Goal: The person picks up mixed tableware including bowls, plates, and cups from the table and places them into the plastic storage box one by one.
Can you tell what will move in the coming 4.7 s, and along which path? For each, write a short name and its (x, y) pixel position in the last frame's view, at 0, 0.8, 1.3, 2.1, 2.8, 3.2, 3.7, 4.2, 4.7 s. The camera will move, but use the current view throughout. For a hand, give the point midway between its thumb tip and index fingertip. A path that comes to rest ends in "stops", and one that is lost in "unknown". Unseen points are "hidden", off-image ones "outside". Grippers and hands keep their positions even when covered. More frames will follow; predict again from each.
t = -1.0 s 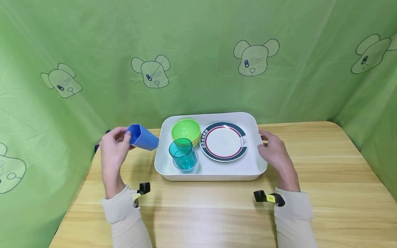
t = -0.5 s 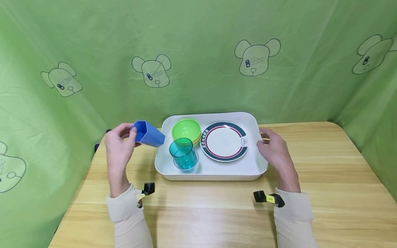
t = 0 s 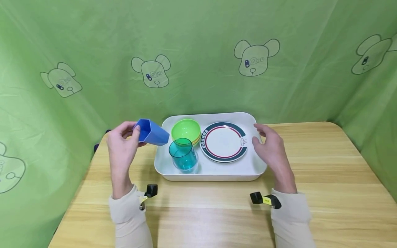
blue hexagonal plastic cup: (151, 133) (157, 132) (161, 131) (168, 131) (170, 131) (172, 131) (178, 134) (180, 139) (181, 147)
left hand: (151, 126) (157, 124) (160, 123) (168, 123) (173, 123) (174, 124) (180, 126) (167, 123) (157, 124)
right hand: (264, 130) (241, 131) (225, 134) (198, 131) (187, 126) (190, 126) (194, 126) (198, 127) (196, 134)

